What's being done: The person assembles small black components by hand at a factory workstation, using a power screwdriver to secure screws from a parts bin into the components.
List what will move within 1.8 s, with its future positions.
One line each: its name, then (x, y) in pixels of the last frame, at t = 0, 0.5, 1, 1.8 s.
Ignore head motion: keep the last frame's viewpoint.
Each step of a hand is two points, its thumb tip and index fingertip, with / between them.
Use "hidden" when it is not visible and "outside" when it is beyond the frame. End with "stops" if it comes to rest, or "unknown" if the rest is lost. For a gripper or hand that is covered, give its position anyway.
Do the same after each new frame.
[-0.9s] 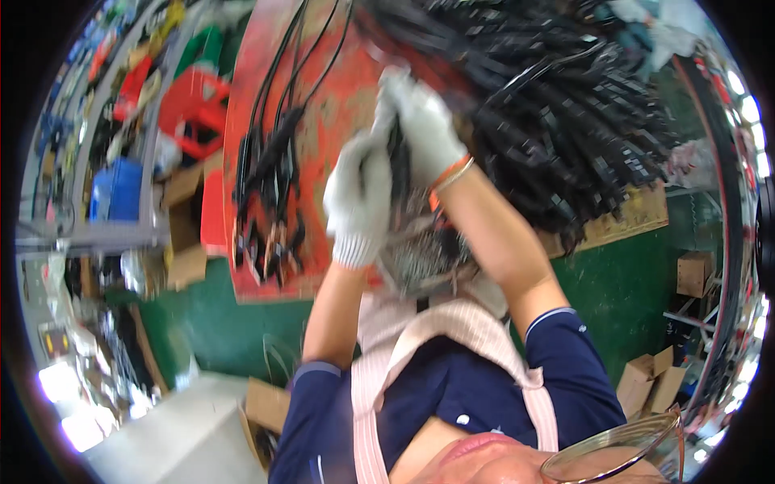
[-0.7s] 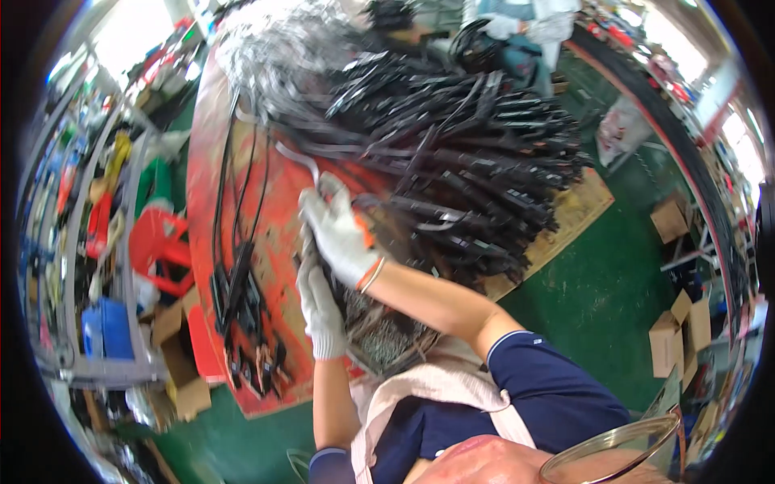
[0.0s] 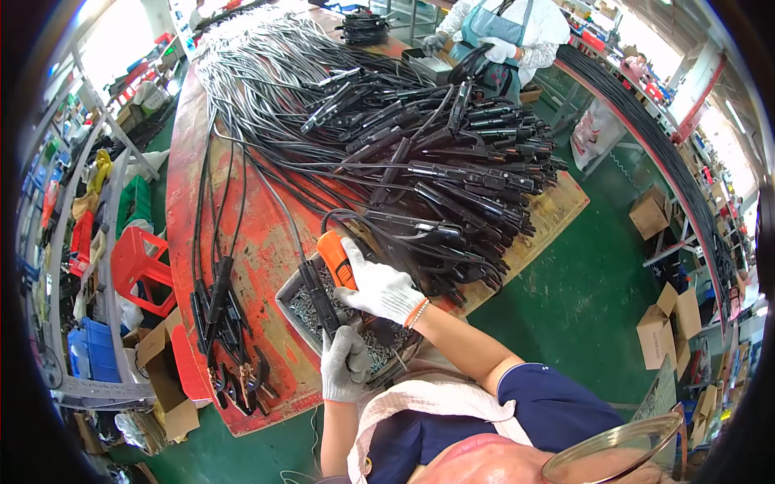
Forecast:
black electrode holder with cable: (320, 300) (330, 296) (310, 314) (320, 313)
orange power screwdriver: (339, 264) (495, 253) (499, 286) (467, 277)
left hand: (343, 331)/(348, 321) (358, 319)/(358, 316) (349, 339)/(331, 313) (359, 332)/(345, 319)
right hand: (342, 294)/(355, 240) (512, 220)/(496, 201) (506, 278)/(516, 232) (456, 264)/(459, 232)

